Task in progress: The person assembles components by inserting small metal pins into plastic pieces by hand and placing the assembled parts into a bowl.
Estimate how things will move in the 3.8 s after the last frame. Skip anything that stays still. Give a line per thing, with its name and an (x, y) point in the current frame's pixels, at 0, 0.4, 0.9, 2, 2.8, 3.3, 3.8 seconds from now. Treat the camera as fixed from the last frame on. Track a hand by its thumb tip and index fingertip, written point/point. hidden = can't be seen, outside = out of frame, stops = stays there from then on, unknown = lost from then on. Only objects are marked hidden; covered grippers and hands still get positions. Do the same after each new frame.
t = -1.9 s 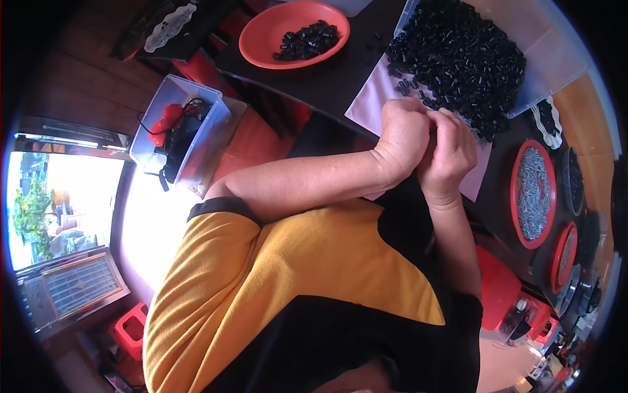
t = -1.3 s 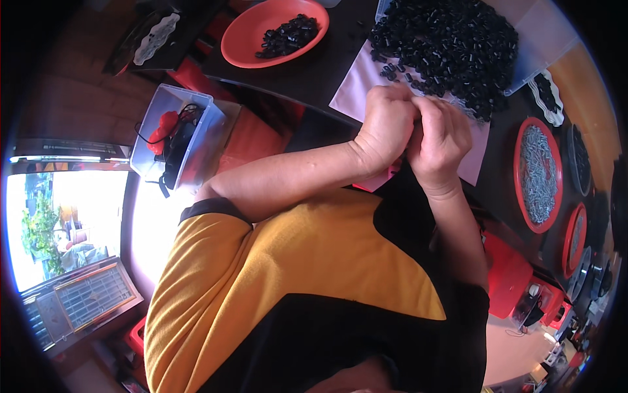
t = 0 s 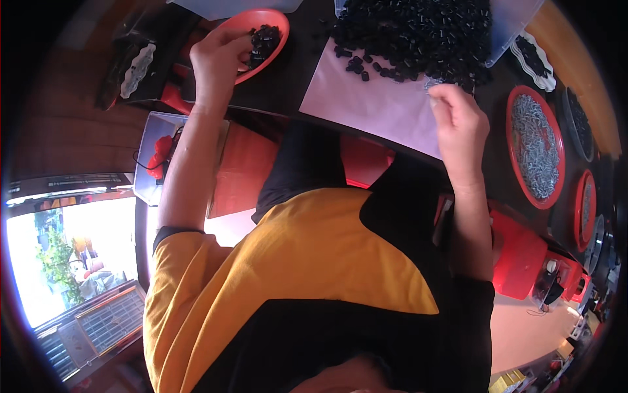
small metal pin: hidden (424, 90) (414, 86) hidden (411, 91) (395, 92) hidden
left hand: (253, 38)/(253, 35) (384, 83)/(389, 77) (407, 84)/(404, 87) (363, 87)/(371, 82) (379, 97)/(379, 90) (387, 101)/(387, 97) (379, 93)/(384, 97)
right hand: (438, 99)/(437, 92) (431, 97)/(433, 89) (419, 92)/(419, 80) unknown

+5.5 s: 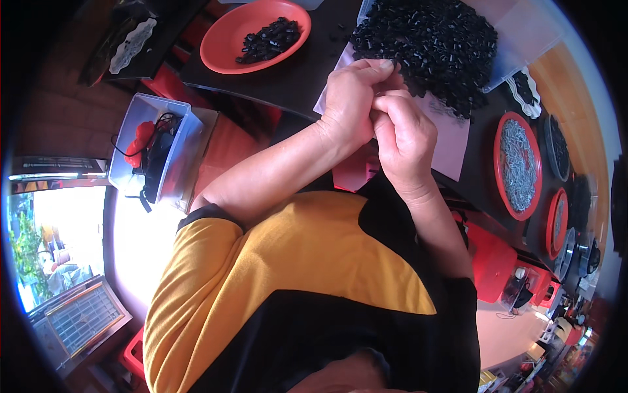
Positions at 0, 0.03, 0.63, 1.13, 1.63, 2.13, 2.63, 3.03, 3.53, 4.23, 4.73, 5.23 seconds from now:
black plastic piece: (396, 65) (398, 65) (399, 91) (398, 96) (401, 98) (400, 98) (400, 99) hidden hidden hidden hidden hidden
left hand: (383, 63)/(394, 69) (384, 64)/(395, 70) (393, 90)/(397, 93) (393, 97)/(396, 99) (395, 97)/(396, 101) (395, 98)/(396, 99) (393, 101)/(394, 104) (392, 101)/(394, 102) (390, 102)/(394, 103) (314, 41)/(315, 33) (414, 104)/(413, 100) (403, 102)/(406, 100)
right hand: (383, 107)/(378, 102) (384, 108)/(379, 104) (416, 89)/(406, 81) (407, 93)/(399, 82) (416, 97)/(405, 86) (415, 96)/(405, 85) (413, 101)/(403, 94) (407, 102)/(396, 93) (396, 104)/(391, 92) (442, 106)/(445, 101) (450, 108)/(454, 103) (443, 108)/(447, 101)

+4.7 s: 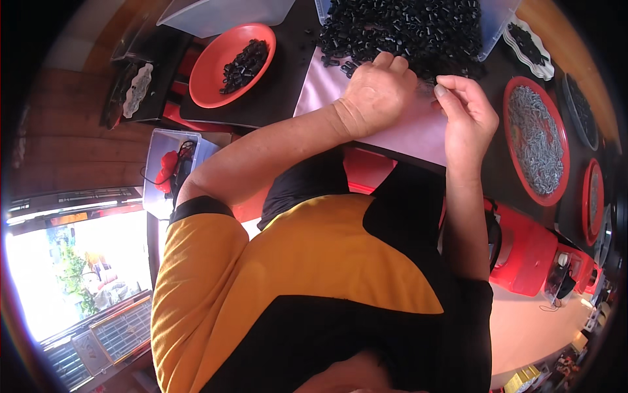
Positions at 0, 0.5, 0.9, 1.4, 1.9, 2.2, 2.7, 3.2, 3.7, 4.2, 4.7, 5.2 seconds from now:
small metal pin: (436, 83) (429, 84) (424, 89) (412, 79) (423, 84) (422, 82) (419, 84) (424, 81) (431, 82) (425, 82) (423, 85) (411, 90)
black plastic piece: hidden hidden hidden hidden hidden (388, 84) (393, 101) (413, 110) (412, 107) (411, 105) (409, 93) (409, 93)
left hand: (403, 92)/(400, 88) (389, 92)/(392, 90) (390, 94)/(394, 89) (402, 75)/(405, 76) (386, 79)/(381, 75) (377, 90)/(377, 84) (387, 94)/(387, 87) (402, 111)/(399, 101) (403, 105)/(401, 100) (404, 105)/(402, 99) (403, 97)/(404, 87) (403, 96)/(404, 91)
right hand: (438, 87)/(441, 80) (431, 88)/(432, 80) (427, 92)/(428, 85) (414, 85)/(414, 72) (425, 88)/(428, 82) (425, 88)/(427, 82) (422, 88)/(423, 83) (426, 85)/(428, 79) (432, 86)/(434, 79) (429, 87)/(430, 79) (429, 89)/(429, 81) (418, 94)/(414, 85)

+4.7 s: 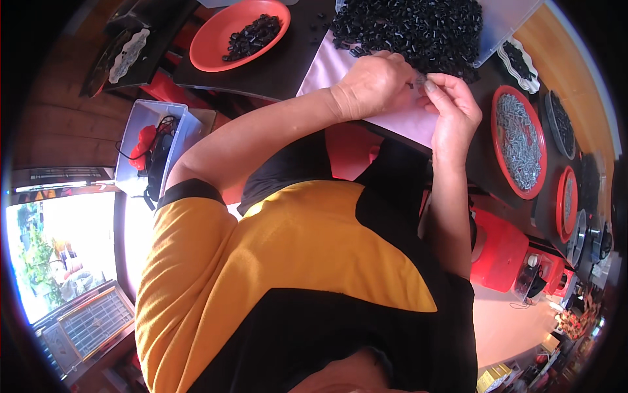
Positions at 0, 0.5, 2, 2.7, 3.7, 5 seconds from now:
black plastic piece: (409, 85) (411, 85) (366, 74) (384, 27) (385, 76) (390, 77)
left hand: (403, 88)/(404, 80) (406, 86)/(406, 83) (356, 75)/(363, 78) (374, 31)/(387, 37) (382, 78)/(383, 81) (384, 83)/(386, 84)
right hand: (429, 84)/(430, 77) (419, 87)/(416, 78) (359, 47)/(353, 45) (376, 84)/(366, 75) (393, 72)/(385, 57) (404, 78)/(387, 67)

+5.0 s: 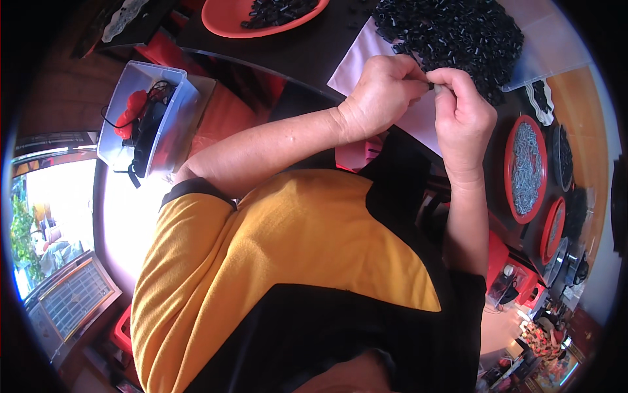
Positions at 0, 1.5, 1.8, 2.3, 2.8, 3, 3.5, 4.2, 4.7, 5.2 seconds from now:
small metal pin: hidden hidden hidden hidden hidden hidden hidden (466, 120) (450, 104) (446, 100)
left hand: (421, 89)/(421, 89) (423, 93)/(421, 95) (422, 92)/(419, 94) (408, 87)/(417, 89) outside outside (428, 108)/(438, 107) (457, 122)/(458, 119) (413, 73)/(423, 69) (409, 71)/(415, 66)
right hand: (444, 90)/(434, 77) (444, 90)/(439, 82) (436, 97)/(430, 88) (411, 97)/(415, 84) (454, 110)/(456, 99) (459, 108)/(460, 96) (471, 115)/(477, 109) (470, 128)/(475, 118) (450, 111)/(455, 102) (445, 104)/(449, 97)

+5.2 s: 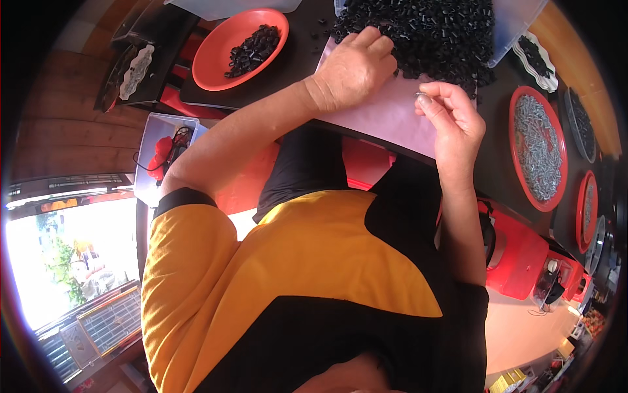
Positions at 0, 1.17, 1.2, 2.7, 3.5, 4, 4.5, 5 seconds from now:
black plastic piece: hidden hidden hidden (359, 55) (384, 74) (389, 82) stops
black plastic cap: hidden hidden hidden (380, 57) (399, 71) (391, 78) (394, 80) (396, 84)
left hand: (382, 76)/(386, 70) (407, 96)/(410, 96) (408, 95)/(412, 96) (353, 60)/(361, 59) (377, 76)/(381, 76) (385, 86)/(387, 84) stops
right hand: (420, 99)/(422, 90) (414, 103)/(410, 86) (415, 102)/(411, 85) (388, 61)/(384, 53) (404, 76)/(401, 66) (396, 77)/(389, 69) (400, 76)/(390, 65) (403, 78)/(390, 65)

